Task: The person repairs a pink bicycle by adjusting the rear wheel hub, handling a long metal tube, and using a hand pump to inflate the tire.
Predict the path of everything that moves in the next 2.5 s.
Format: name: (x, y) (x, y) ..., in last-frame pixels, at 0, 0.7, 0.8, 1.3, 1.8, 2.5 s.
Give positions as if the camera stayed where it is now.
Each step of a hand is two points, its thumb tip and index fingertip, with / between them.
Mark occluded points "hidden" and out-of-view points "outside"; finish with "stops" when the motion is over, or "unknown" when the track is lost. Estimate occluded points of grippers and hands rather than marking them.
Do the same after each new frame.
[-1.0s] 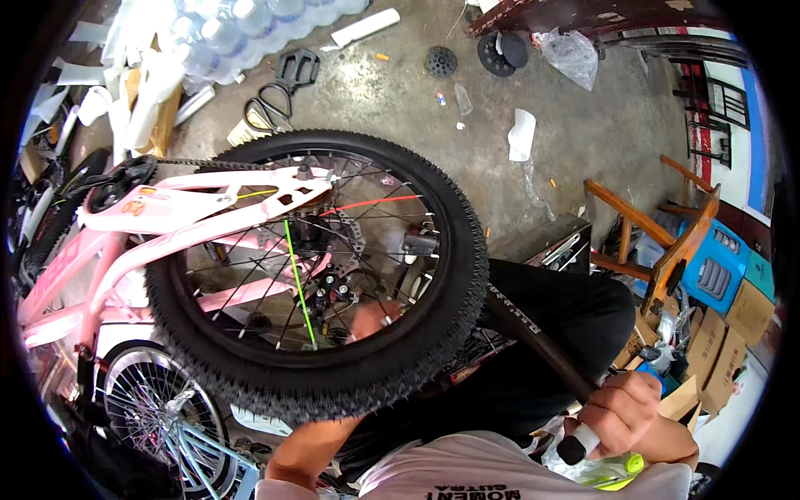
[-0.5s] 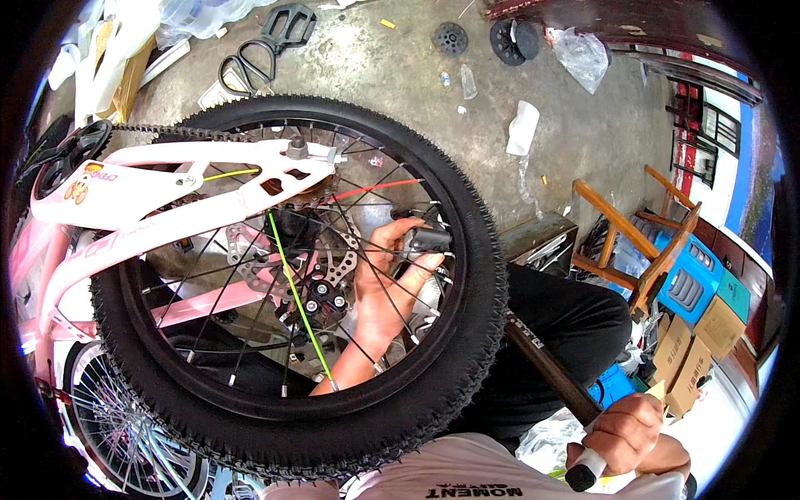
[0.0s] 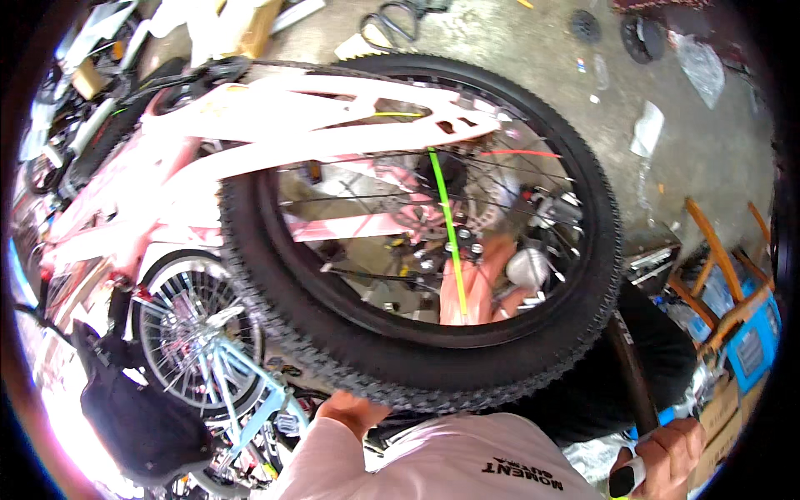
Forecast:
pink bicycle: (244, 156) (210, 161) (212, 159) (196, 141) (203, 115) (209, 108)
dark floor pump with silver handle: (631, 369) (635, 347) (634, 350) (626, 396) hidden outside
left hand: (513, 290)/(500, 244) (349, 326)/(350, 318) (353, 328)/(354, 322) (340, 282)/(365, 267) (396, 240)/(415, 243) (389, 241)/(404, 247)
right hand: (628, 453)/(650, 445) (623, 454)/(649, 436) (624, 458)/(649, 439) (650, 401)/(672, 395) unknown

